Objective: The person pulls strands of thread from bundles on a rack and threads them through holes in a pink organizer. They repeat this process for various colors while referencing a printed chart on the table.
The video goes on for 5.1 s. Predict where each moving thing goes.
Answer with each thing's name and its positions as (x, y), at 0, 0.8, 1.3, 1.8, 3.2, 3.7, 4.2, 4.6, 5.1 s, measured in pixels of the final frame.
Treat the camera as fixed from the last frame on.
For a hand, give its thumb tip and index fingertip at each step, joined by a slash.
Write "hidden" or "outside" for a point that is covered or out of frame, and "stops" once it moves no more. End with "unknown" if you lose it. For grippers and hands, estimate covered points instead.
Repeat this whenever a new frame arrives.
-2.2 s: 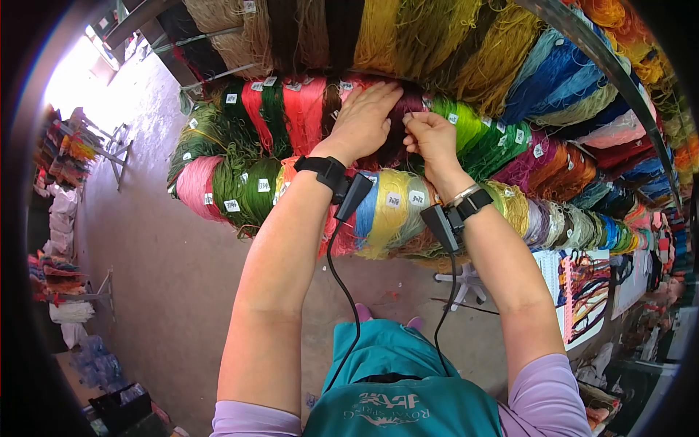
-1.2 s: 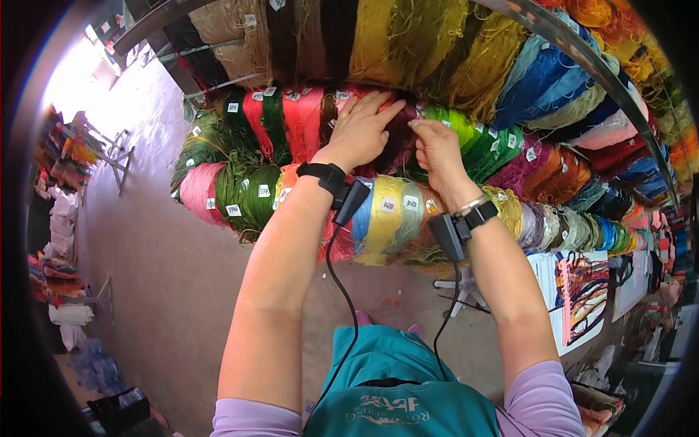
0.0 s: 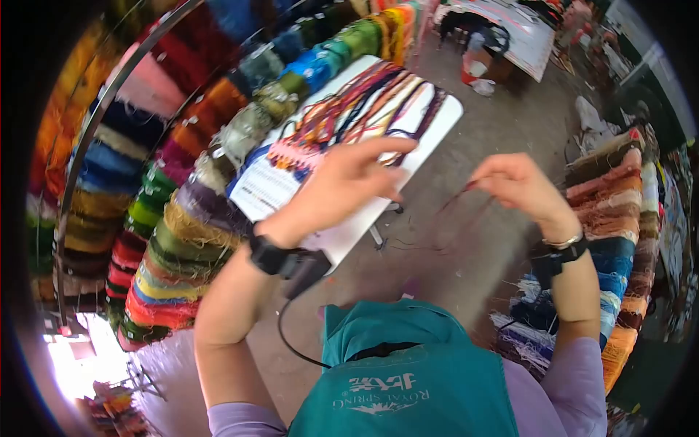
pink thread organizer: (300, 157) (300, 157) (300, 157) (328, 168) (328, 169) (330, 169) (319, 167) (322, 164) (318, 126)
printed paper chart: (265, 191) (265, 191) (265, 191) (265, 191) (265, 191) (265, 191) (265, 191) (265, 191) (295, 201)
maroon thread strands: (459, 199) (465, 172) (343, 134) (333, 162) (315, 173) (314, 169) (273, 248) (294, 213) (296, 197)
left hand: (397, 177)/(410, 150) (489, 131)/(488, 137) (332, 125)/(327, 121) (309, 178)/(315, 175) (313, 173)/(320, 172) (310, 166)/(313, 167) (215, 329)/(221, 329) (285, 248)/(282, 247) (308, 228)/(272, 245)
right hand: (481, 185)/(474, 187) (472, 142)/(457, 103) (342, 129)/(339, 125) (315, 158)/(316, 159) (306, 169)/(315, 166) (311, 168)/(311, 163) (322, 168)/(309, 161) (337, 176)/(316, 149) (334, 136)/(317, 114)

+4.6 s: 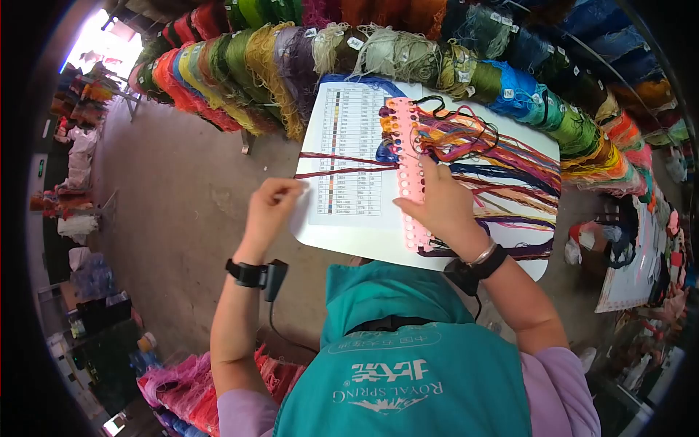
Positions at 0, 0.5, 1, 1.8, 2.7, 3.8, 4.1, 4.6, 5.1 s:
pink thread organizer: (411, 175) (454, 155) (484, 152) (495, 146) (420, 170) (415, 165) (419, 164) (423, 162) (416, 159)
printed paper chart: (349, 155) (363, 159) (323, 150) (262, 208) (350, 189) (355, 179) (359, 178) (363, 174) (372, 162)
maroon thread strands: (341, 172) (366, 156) stops
left hand: (297, 190)/(298, 184) (333, 198)/(296, 167) (296, 198)/(296, 189) (224, 225)/(233, 217) (410, 241)/(399, 228) (333, 136)/(316, 129) (338, 137)/(319, 121) (337, 130)/(317, 115) (356, 126)/(339, 108)
right hand: (404, 201)/(425, 159) (447, 183)/(464, 145) (480, 163)/(487, 137) (494, 130)/(495, 117) (414, 190)/(430, 156) (412, 194)/(428, 163) (415, 194)/(432, 158) (415, 188)/(436, 157) (428, 171)/(430, 149)

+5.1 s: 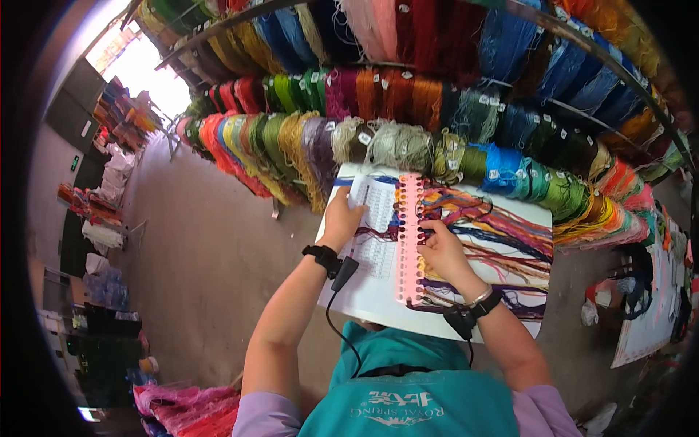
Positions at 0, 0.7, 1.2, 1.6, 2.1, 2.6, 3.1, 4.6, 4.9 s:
left hand: (364, 209)/(351, 193) (309, 62)/(306, 40) (300, 11)/outside stops
right hand: (419, 249)/(422, 229) (350, 101)/(354, 107) (309, 20)/(315, 17) (313, 17)/(314, 17) (320, 13)/(318, 13) (328, 13)/(327, 12) (331, 11)/(328, 11) (319, 14)/(320, 14) (325, 14)/(320, 15)

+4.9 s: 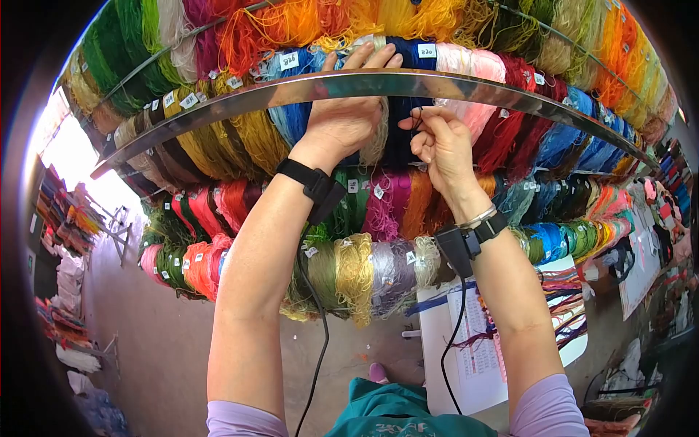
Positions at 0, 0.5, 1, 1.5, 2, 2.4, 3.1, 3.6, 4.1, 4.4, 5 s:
navy blue thread strands: (417, 114) (418, 112) (421, 108) (417, 105) (426, 112) (427, 121) (478, 197) (582, 380) (593, 375) (588, 393) (554, 324)
left hand: (374, 96)/(399, 58) (375, 97)/(400, 59) (375, 97)/(400, 59) (376, 96)/(401, 58) (374, 97)/(401, 60) (375, 96)/(400, 60) (382, 92)/(406, 58) (545, 327)/(549, 322) (593, 386)/(584, 389) (625, 375)/(616, 378) (515, 349)/(515, 346)
right hand: (427, 111)/(416, 111) (429, 110)/(418, 111) (405, 109)/(410, 110) (411, 107)/(413, 109) (423, 118)/(430, 122) (429, 123)/(432, 128) (550, 350)/(550, 352) (603, 382)/(602, 384) (595, 373)/(594, 373) (587, 376)/(582, 374) (589, 301)/(590, 300)

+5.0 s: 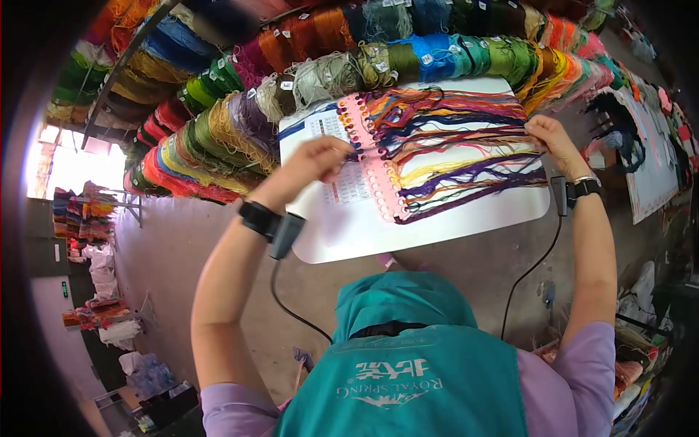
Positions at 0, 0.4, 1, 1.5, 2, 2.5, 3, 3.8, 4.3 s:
pink thread organizer: (371, 158) (371, 158) (377, 161) (378, 162) (377, 160) (372, 160) (371, 162) (358, 153) (434, 180)
navy blue thread strands: (437, 137) (376, 159) (362, 153) (369, 152) (375, 149) (351, 159) (362, 154) (281, 181) hidden
left hand: (341, 154)/(349, 153) (361, 166)/(369, 162) (348, 163)/(350, 159) (358, 161)/(362, 155) (362, 156)/(368, 157) (342, 161)/(346, 162) (363, 157)/(366, 163) (194, 189)/(198, 196) (438, 131)/(446, 139)
right hand: (527, 125)/(529, 125) (366, 174)/(358, 129) (365, 152)/(367, 150) (370, 154)/(373, 151) (368, 152)/(371, 150) (359, 161)/(368, 151) (355, 147)/(361, 145) (365, 154)/(364, 142) (533, 203)/(531, 194)

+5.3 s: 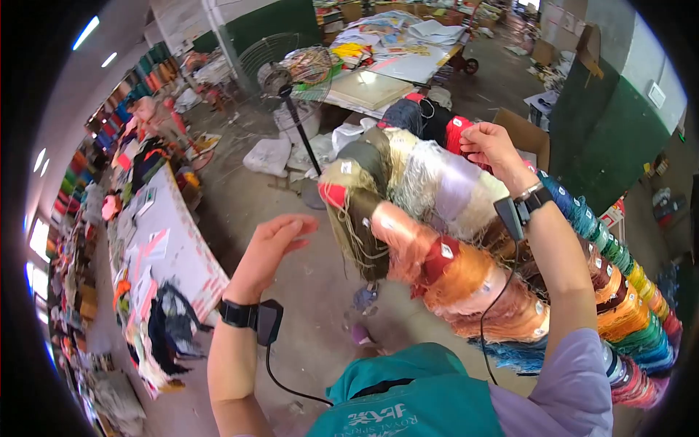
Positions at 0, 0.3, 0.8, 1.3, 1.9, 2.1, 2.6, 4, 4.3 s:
left hand: (298, 223)/(313, 221) (343, 117)/(354, 116) (409, 99)/(421, 92) (433, 116)/(449, 109) stops
right hand: (466, 131)/(464, 135) (454, 120)/(454, 121) (444, 121)/(449, 120) (451, 114)/(451, 114) (441, 121)/(445, 125) (441, 126)/(445, 129) (447, 119)/(450, 120) (448, 117)/(449, 118) (445, 116)/(443, 119)

